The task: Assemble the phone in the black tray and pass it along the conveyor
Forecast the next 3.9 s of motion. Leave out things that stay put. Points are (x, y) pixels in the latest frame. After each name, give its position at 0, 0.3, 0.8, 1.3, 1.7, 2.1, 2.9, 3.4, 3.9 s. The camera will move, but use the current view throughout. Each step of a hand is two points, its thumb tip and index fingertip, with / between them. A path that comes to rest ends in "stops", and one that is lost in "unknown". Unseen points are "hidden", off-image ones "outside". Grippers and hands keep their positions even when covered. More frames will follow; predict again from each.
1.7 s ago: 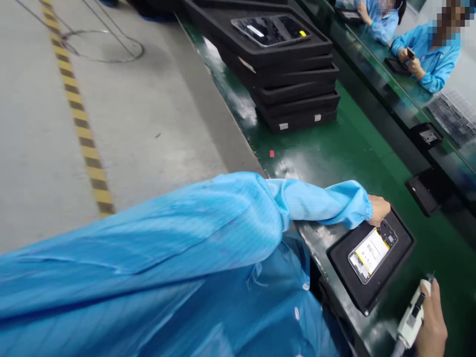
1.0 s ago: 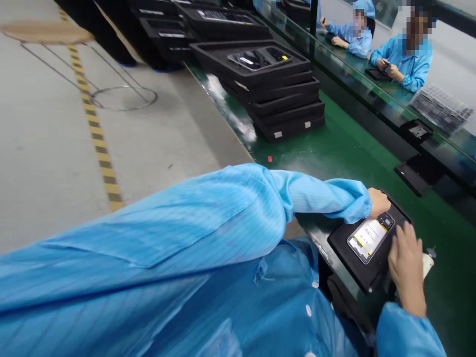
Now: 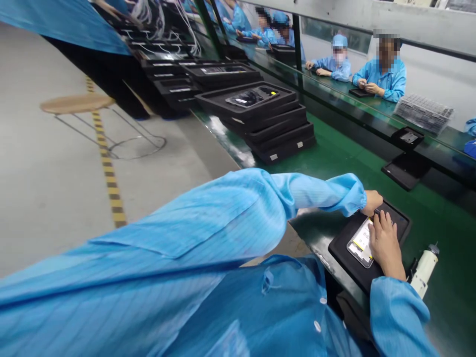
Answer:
left hand: (377, 216)/(373, 211) (376, 218)/(372, 212) (372, 214)/(367, 211) (368, 213)/(369, 216) (364, 212)/(366, 215) (368, 214)/(367, 215) stops

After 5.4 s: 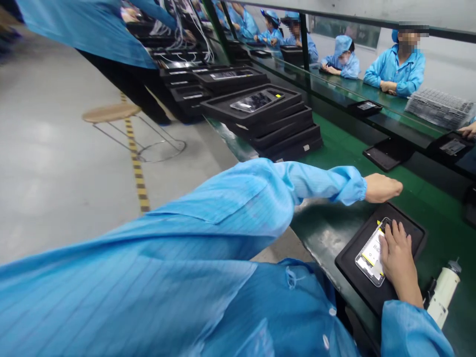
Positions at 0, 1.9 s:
shallow empty black tray: (387, 154) (377, 151)
left hand: (394, 197)/(390, 199) (375, 172)/(376, 174)
right hand: (383, 238)/(384, 226) (363, 242)/(378, 244)

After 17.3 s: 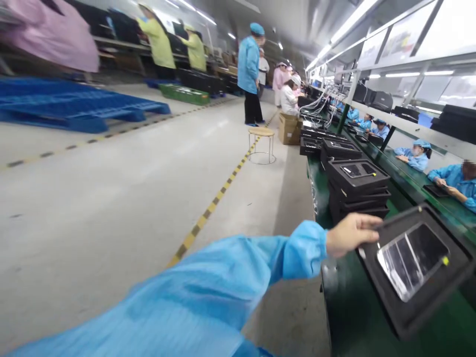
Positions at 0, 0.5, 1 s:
smartphone with yellow tab: (413, 260) (377, 199) (357, 166)
black foam phone tray: (415, 268) (377, 202) (358, 169)

